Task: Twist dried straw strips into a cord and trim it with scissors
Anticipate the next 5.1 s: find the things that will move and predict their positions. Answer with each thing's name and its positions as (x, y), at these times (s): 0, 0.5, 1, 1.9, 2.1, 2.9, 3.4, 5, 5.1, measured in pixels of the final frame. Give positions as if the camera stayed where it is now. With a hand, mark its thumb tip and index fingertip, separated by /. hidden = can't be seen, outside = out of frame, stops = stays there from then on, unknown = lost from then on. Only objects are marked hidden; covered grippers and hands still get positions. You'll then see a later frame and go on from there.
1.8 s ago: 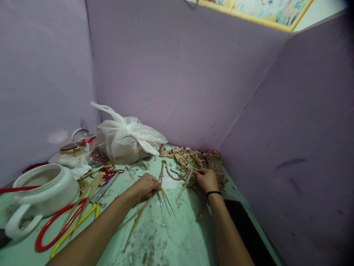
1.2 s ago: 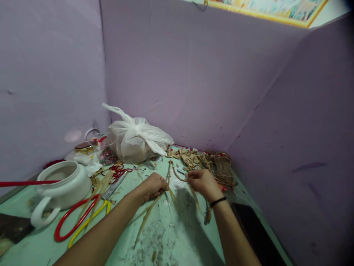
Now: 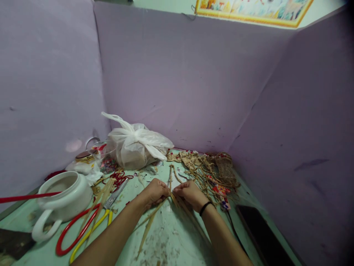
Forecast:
left hand: (170, 194)/(168, 196) (169, 195)/(169, 196) (168, 196)/(168, 197) (167, 188)/(169, 193) (169, 196)/(170, 197) (171, 193)/(170, 195) (172, 193)/(169, 195) (175, 199)/(172, 201) (168, 184)/(165, 191)

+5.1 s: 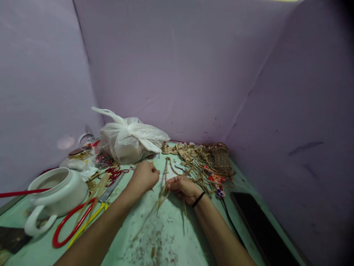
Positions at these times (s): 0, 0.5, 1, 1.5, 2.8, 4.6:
left hand: (163, 176)/(160, 182) (165, 190)/(164, 192) (165, 188)/(164, 192) (167, 185)/(163, 187) (166, 191)/(167, 195) (169, 201)/(167, 202)
right hand: (169, 188)/(169, 186) (169, 193)/(169, 190) (168, 195)/(167, 195) (173, 184)/(173, 183) (168, 192)/(168, 190) (169, 194)/(170, 195)

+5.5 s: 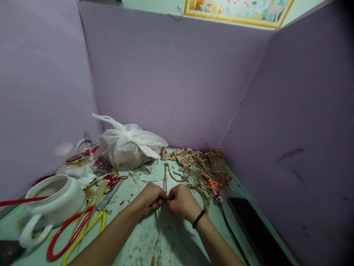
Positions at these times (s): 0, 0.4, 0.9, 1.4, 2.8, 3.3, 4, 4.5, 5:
dried straw strip: hidden hidden hidden hidden (142, 215) (144, 224) (155, 227) (153, 228) hidden
left hand: (165, 198)/(162, 202) (163, 198)/(159, 198) (161, 203)/(162, 205) (117, 167)/(119, 170) (160, 202)/(161, 201) (159, 203)/(160, 207) (165, 201)/(164, 199) (166, 201)/(166, 198) (166, 202)/(165, 207)

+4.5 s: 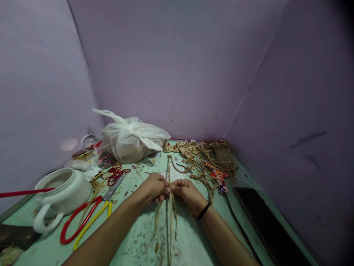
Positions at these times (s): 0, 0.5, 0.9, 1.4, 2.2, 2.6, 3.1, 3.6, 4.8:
left hand: (169, 191)/(169, 189) (169, 193)/(168, 197) (170, 191)/(170, 194) (168, 191)/(167, 193) (166, 191)/(165, 194) (162, 193)/(164, 198) (169, 187)/(164, 194) (166, 195)/(164, 197) (161, 198)/(161, 201)
right hand: (170, 188)/(172, 191) (169, 191)/(170, 193) (171, 191)/(173, 193) (174, 191)/(176, 194) (171, 184)/(172, 190) (169, 191)/(170, 196) (168, 191)/(169, 195) (170, 194)/(169, 196) (167, 194)/(168, 199)

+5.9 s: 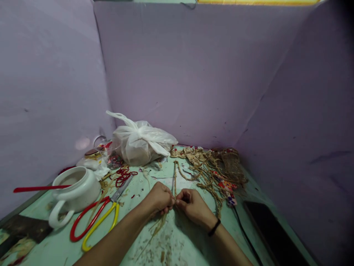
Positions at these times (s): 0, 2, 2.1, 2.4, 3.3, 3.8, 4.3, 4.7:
dried straw strip: hidden (192, 201) (196, 211) (198, 218) (191, 214) (190, 215) hidden hidden
left hand: (172, 203)/(173, 202) (179, 197)/(177, 200) (175, 204)/(175, 206) (175, 202)/(177, 204) (177, 202)/(177, 205) (176, 203)/(177, 206) (175, 203)/(175, 207) (177, 201)/(176, 205)
right hand: (176, 202)/(177, 203) (174, 183)/(177, 182) (185, 198)/(188, 199) (187, 204)/(183, 204) (185, 205)/(186, 210) (182, 202)/(185, 207) (181, 203)/(180, 208) (177, 201)/(181, 202)

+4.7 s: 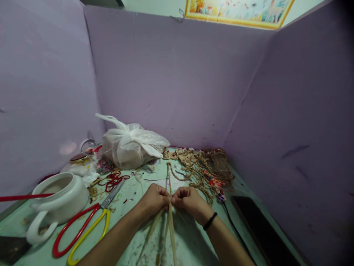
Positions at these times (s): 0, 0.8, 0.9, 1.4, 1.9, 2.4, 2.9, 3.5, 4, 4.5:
left hand: (171, 202)/(170, 206) (169, 205)/(169, 208) (166, 206)/(168, 208) (163, 209)/(163, 212) (175, 221)/(174, 218) (169, 207)/(169, 210) (170, 208)/(169, 210) (169, 204)/(166, 206) (165, 209)/(164, 213) (173, 221)/(171, 224)
right hand: (171, 202)/(175, 203) (170, 206)/(173, 208) (170, 207)/(171, 209) (170, 207)/(173, 209) (173, 208)/(172, 208) (171, 208)/(172, 209) (178, 211)/(179, 217) (176, 200)/(176, 200) (171, 208)/(172, 212) (173, 211)/(174, 212)

